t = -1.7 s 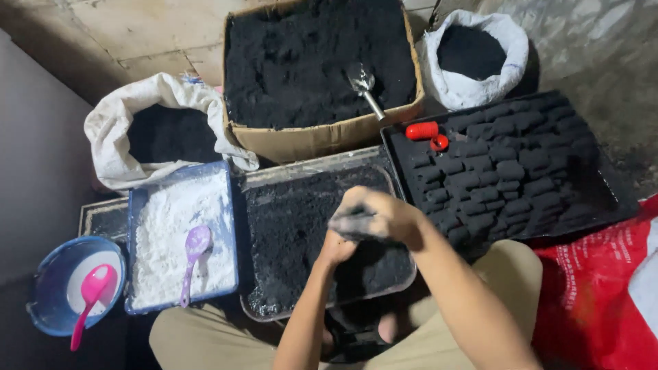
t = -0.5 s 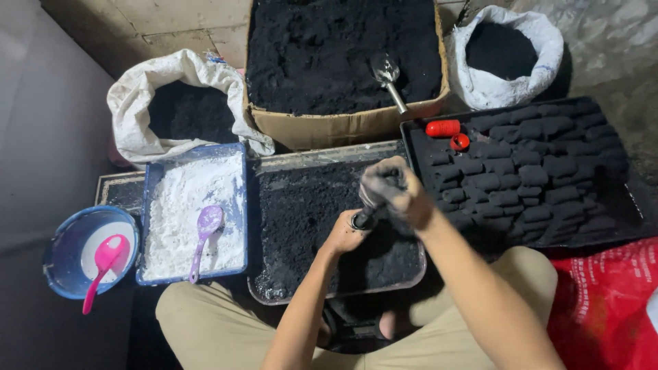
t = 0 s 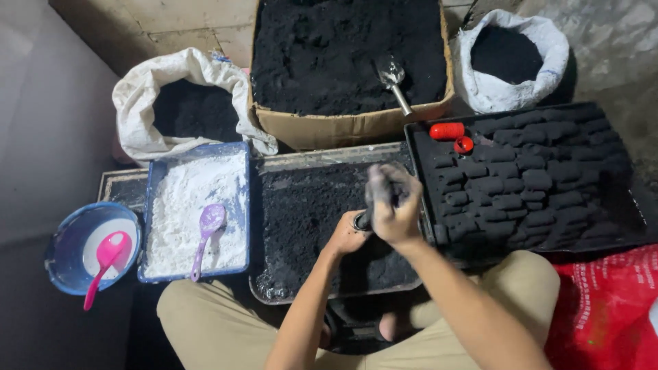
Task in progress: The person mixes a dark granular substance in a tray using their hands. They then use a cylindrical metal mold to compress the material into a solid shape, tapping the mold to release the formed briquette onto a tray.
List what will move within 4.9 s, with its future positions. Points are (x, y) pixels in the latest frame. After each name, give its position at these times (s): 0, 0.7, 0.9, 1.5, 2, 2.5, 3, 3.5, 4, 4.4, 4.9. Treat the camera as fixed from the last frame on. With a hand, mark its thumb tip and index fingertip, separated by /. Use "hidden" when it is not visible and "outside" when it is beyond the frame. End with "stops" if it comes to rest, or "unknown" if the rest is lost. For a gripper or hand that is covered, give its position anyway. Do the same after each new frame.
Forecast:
right hand: (371, 168)/(366, 195) (361, 210)/(366, 194) (358, 177)/(367, 177) (355, 199)/(360, 196) (357, 181)/(363, 175) (349, 199)/(350, 196) (346, 186)/(352, 201) (346, 166)/(350, 168) (364, 167)/(355, 170) (354, 195)/(353, 181) (377, 157)/(373, 182)

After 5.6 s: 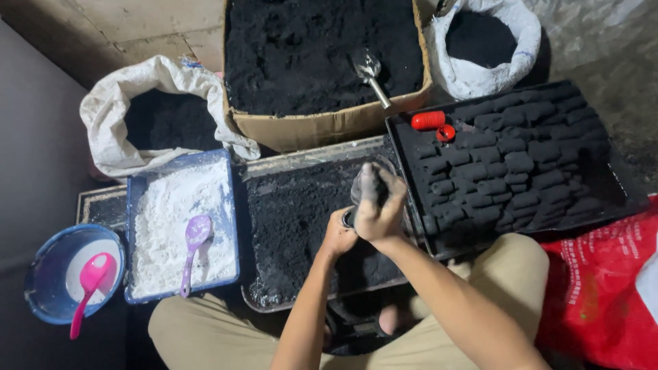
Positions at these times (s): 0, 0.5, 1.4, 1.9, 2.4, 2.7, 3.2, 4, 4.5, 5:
right hand: (343, 179)/(344, 188) (327, 176)/(333, 179) (346, 168)/(352, 180) (342, 203)/(354, 208) (339, 190)/(344, 180) (342, 161)/(348, 184) (333, 182)/(349, 206) (362, 152)/(366, 168) (322, 181)/(337, 198) (353, 160)/(355, 189)

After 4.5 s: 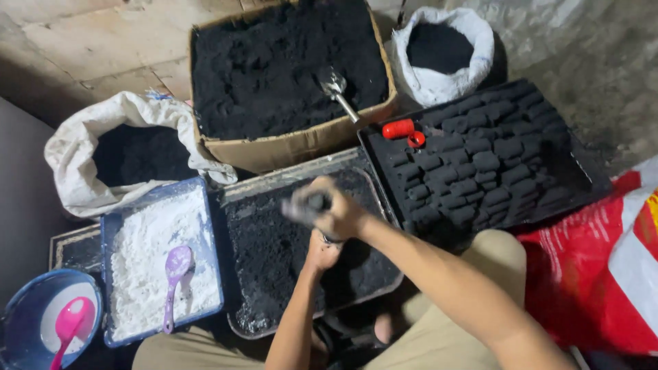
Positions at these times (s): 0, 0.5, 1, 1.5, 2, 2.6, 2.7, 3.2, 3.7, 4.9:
dark plunger rod: (323, 215) (338, 207) (327, 202) (321, 198) (340, 209) (331, 226) (317, 228) (328, 218) stops
left hand: (338, 239)/(340, 242) (339, 236)/(339, 239) (336, 235)/(336, 238) (330, 247)/(330, 251) (337, 234)/(338, 238) (345, 236)/(337, 238) (344, 239)/(338, 241) stops
right hand: (284, 206)/(301, 220) (314, 181)/(321, 208) (301, 177)/(309, 199) (300, 173)/(310, 203) (338, 195)/(345, 184) (332, 201)/(317, 222) (305, 211)/(311, 233) (300, 205)/(308, 211) (299, 223)/(298, 199) (295, 196)/(298, 208)

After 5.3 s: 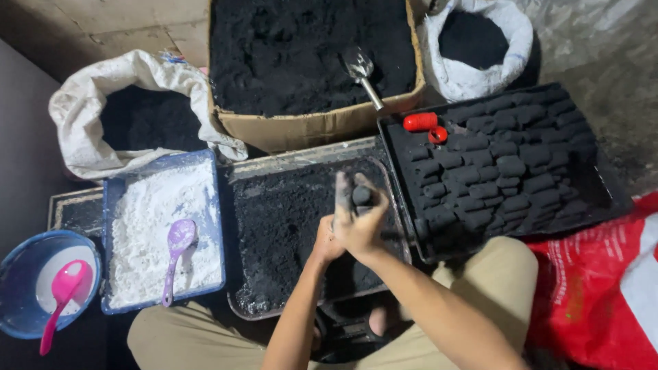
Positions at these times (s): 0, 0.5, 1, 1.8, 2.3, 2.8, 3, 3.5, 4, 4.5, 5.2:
dark plunger rod: (357, 203) (351, 203) (354, 200) (358, 222) (348, 209) (357, 207) (375, 206) (340, 207) (348, 203) (342, 208) (352, 207)
right hand: (341, 183)/(354, 183) (330, 191)/(359, 181) (342, 179)/(361, 176) (330, 203)/(339, 219) (322, 208)/(339, 218) (340, 179)/(348, 173) (375, 171)/(380, 183) (316, 210)/(318, 205) (321, 191)/(329, 198) (312, 197)/(333, 217) (324, 205)/(342, 221)

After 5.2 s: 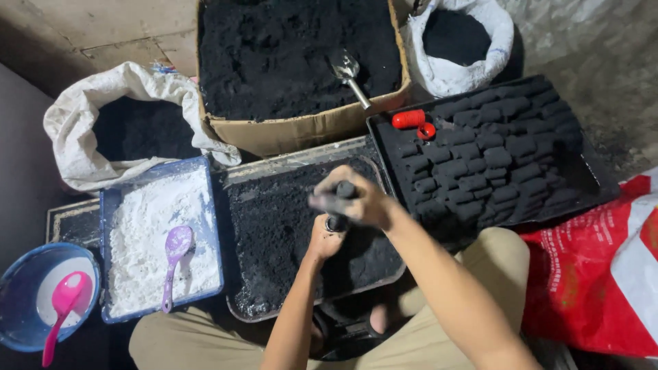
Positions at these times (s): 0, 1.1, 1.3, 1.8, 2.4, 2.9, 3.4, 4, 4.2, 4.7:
dark plunger rod: (341, 205) (356, 201) (355, 200) (354, 206) (335, 223) (342, 202) (342, 200) (336, 202) (323, 198) (330, 192)
left hand: (345, 229)/(345, 232) (345, 227)/(343, 233) (346, 225)/(344, 232) (348, 218)/(344, 223) (348, 216)/(343, 221) (344, 230)/(341, 230) (345, 235)/(343, 239) (331, 215)/(341, 197) (331, 209)/(330, 207) (346, 226)/(347, 232)
right hand: (314, 204)/(333, 219) (338, 162)/(339, 187) (333, 172)/(347, 196) (326, 206)/(347, 219) (305, 223)/(329, 237) (331, 193)/(320, 180) (317, 189)/(324, 186) (296, 185)/(306, 205) (298, 185)/(296, 200) (294, 172)/(302, 180)

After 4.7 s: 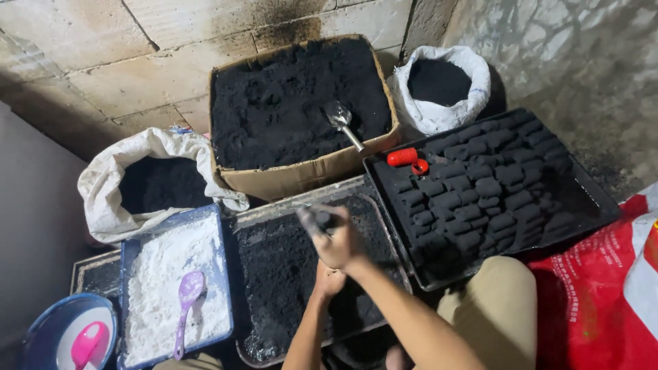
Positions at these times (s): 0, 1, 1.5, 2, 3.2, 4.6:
cylindrical metal mold: hidden (332, 262) hidden hidden (313, 280) (308, 273)
dark plunger rod: (324, 228) (341, 234) (327, 242) (337, 245) (373, 257) (370, 264)
left hand: (348, 260)/(350, 266) (350, 262)/(351, 267) (349, 261)/(350, 265) (347, 265)/(347, 267) (319, 287)/(324, 269) (332, 265)/(331, 262)
right hand: (291, 212)/(299, 219) (317, 217)/(326, 241) (295, 233)/(304, 242) (320, 224)/(329, 250) (402, 233)/(407, 230) (397, 275)/(384, 255)

